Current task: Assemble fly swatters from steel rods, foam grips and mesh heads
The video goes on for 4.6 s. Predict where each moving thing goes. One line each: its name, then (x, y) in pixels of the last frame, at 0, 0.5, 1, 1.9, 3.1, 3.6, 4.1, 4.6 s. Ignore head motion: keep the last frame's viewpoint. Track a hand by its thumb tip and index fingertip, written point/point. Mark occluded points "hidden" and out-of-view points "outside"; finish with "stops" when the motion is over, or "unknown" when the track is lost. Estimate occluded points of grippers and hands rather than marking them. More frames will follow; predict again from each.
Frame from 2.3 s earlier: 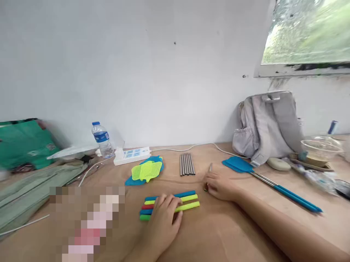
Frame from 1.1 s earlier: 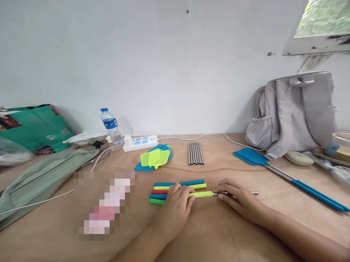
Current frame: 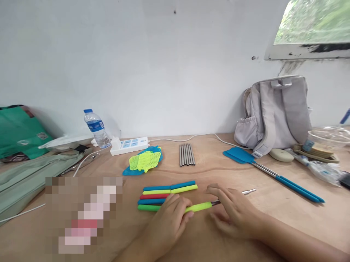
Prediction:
steel rod: (233, 197) (223, 196) (225, 199) (219, 193) (218, 213) (218, 215) (218, 217) (217, 224)
lime foam grip: (198, 207) (196, 205) (199, 209) (232, 231) (252, 208) (254, 201) (253, 203) (252, 209)
lime mesh swatter head: (148, 160) (148, 160) (148, 160) (148, 161) (181, 254) (179, 253) (180, 251) (169, 242)
left hand: (190, 212)/(192, 214) (188, 209)/(191, 212) (190, 213)/(193, 218) (143, 175)/(152, 171) (198, 225)/(193, 228) (195, 226)/(190, 233) (196, 229)/(189, 235) (196, 234)/(192, 239)
right hand: (218, 211)/(205, 196) (216, 205)/(211, 204) (219, 203)/(213, 200) (232, 206)/(220, 211) (223, 215)/(218, 213) (227, 212)/(219, 211) (225, 215)/(220, 215) (216, 222)/(220, 224)

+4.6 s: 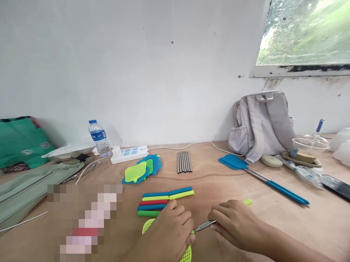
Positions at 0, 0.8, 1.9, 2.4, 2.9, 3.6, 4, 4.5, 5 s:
steel rod: (210, 223) (210, 232) (262, 174) (259, 172) stops
lime foam grip: (240, 208) (240, 218) (293, 188) (288, 185) stops
lime mesh swatter head: (168, 242) (163, 241) (234, 161) stops
steel rod: (190, 162) (190, 162) (190, 162) (190, 162) (196, 164) (219, 196) (220, 189) (215, 194) (220, 202)
lime foam grip: (182, 194) (182, 194) (182, 194) (182, 194) (185, 196) (187, 200) (190, 198) (185, 202) (196, 212)
left hand: (193, 236)/(188, 241) (195, 240)/(188, 242) (151, 186)/(151, 183) (168, 201)/(176, 197) (174, 205)/(185, 199) (181, 202)/(185, 201) (184, 200)/(186, 201) (180, 205)/(182, 205) (192, 219)/(193, 218)
right hand: (211, 224)/(214, 227) (207, 233)/(213, 234) (245, 172)/(239, 172) (198, 170)/(192, 170) (199, 175)/(196, 178) (205, 199)/(199, 199) (209, 197)/(199, 193) (210, 200)/(200, 193) (215, 218)/(205, 209)

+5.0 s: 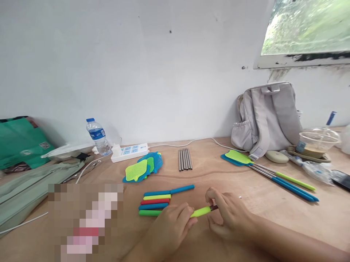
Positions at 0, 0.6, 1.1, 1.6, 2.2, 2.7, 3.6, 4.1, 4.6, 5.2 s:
steel rod: (225, 203) (217, 210) (208, 192) (217, 187) (224, 172) (211, 208) (214, 232) (217, 235) (260, 162) (261, 166)
lime foam grip: (199, 213) (190, 232) (232, 225) (238, 217) (245, 207) (241, 205) (238, 205) (242, 205) (297, 173) (291, 180)
lime mesh swatter head: (136, 170) (136, 170) (135, 170) (136, 171) (168, 226) (177, 247) outside (177, 259) (231, 153) (235, 154)
left hand: (195, 220)/(195, 217) (157, 186)/(164, 181) (134, 186)/(147, 177) (138, 183)/(147, 176) (161, 185)/(165, 177) (192, 217)/(188, 220) (204, 255)/(198, 256) (207, 256)/(198, 256) (152, 185)/(152, 186) (171, 199)/(180, 187)
right hand: (218, 217)/(208, 209) (209, 222)/(197, 221) (219, 204)/(217, 213) (219, 189)/(222, 191) (225, 179)/(227, 184) (219, 212)/(208, 207) (220, 233)/(213, 232) (220, 237)/(211, 231) (259, 161)/(253, 160) (200, 171)/(193, 169)

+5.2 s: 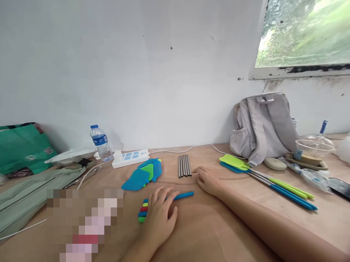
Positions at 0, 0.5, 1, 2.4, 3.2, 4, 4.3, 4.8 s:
steel rod: (189, 165) (192, 166) (204, 180) (226, 196) (227, 211) (222, 207) (220, 196) (207, 184)
blue foam grip: (183, 195) (185, 198) (189, 206) (192, 205) (198, 218) (195, 214) (195, 200) (234, 177)
left hand: (171, 205)/(179, 193) (173, 207)/(185, 196) (178, 212)/(186, 203) (183, 211)/(186, 210) (187, 221)/(191, 225) (183, 217)/(185, 220) (152, 188)/(158, 181) (138, 190)/(148, 181)
right hand: (199, 177)/(192, 175) (199, 177)/(194, 179) (218, 204)/(209, 206) (211, 208)/(205, 200) (210, 225)/(200, 217) (212, 214)/(207, 209) (207, 201)/(201, 199) (214, 180)/(215, 182)

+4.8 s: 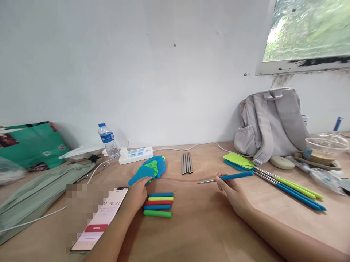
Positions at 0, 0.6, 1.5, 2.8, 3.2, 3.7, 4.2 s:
steel rod: (209, 180) (205, 180) (204, 202) (203, 211) (206, 212) (207, 215) (210, 222)
blue foam grip: (237, 175) (233, 182) (230, 187) (230, 196) (234, 200) (236, 204) (243, 211)
blue mesh swatter head: (142, 175) (154, 201) (172, 241) (161, 224) (161, 224) (161, 225) (161, 228)
left hand: (143, 186)/(152, 177) (145, 180)/(151, 176) (188, 216)/(186, 216) (189, 220)/(187, 227) (190, 222)/(188, 225) (190, 224)/(188, 228) (193, 229)/(190, 230)
right hand: (217, 178)/(217, 180) (226, 177)/(219, 181) (222, 185)/(218, 192) (221, 194)/(218, 203) (223, 198)/(221, 207) (224, 201)/(223, 211) (230, 206)/(224, 219)

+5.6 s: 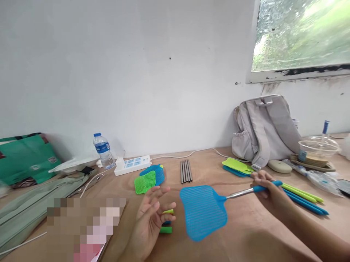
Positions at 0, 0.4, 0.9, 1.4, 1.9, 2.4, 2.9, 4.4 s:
steel rod: (240, 194) (256, 159) (262, 174) (251, 173) (256, 176) stops
blue foam grip: (268, 186) (291, 162) (292, 185) (276, 188) (283, 193) stops
blue mesh swatter head: (203, 211) (227, 158) (234, 161) (229, 159) (234, 162) stops
steel rod: (190, 170) (190, 170) (190, 170) (190, 170) (190, 170) (190, 170) (188, 172) (213, 211)
green foam grip: (163, 230) (163, 230) (163, 230) (163, 230) (163, 230) (163, 230) (158, 231) (180, 223)
left hand: (161, 201)/(159, 188) (157, 202)/(158, 203) (159, 203)/(158, 206) (163, 204)/(161, 206) (166, 206)/(167, 208) (158, 212)/(163, 215) (164, 236)/(164, 231) (187, 224)/(189, 221)
right hand: (254, 179)/(264, 182) (290, 161)/(295, 163) (277, 184)/(275, 180) (258, 183)/(254, 179) (275, 185)/(273, 188) (206, 217)/(199, 218) (198, 181)/(192, 183) (200, 225)/(193, 210)

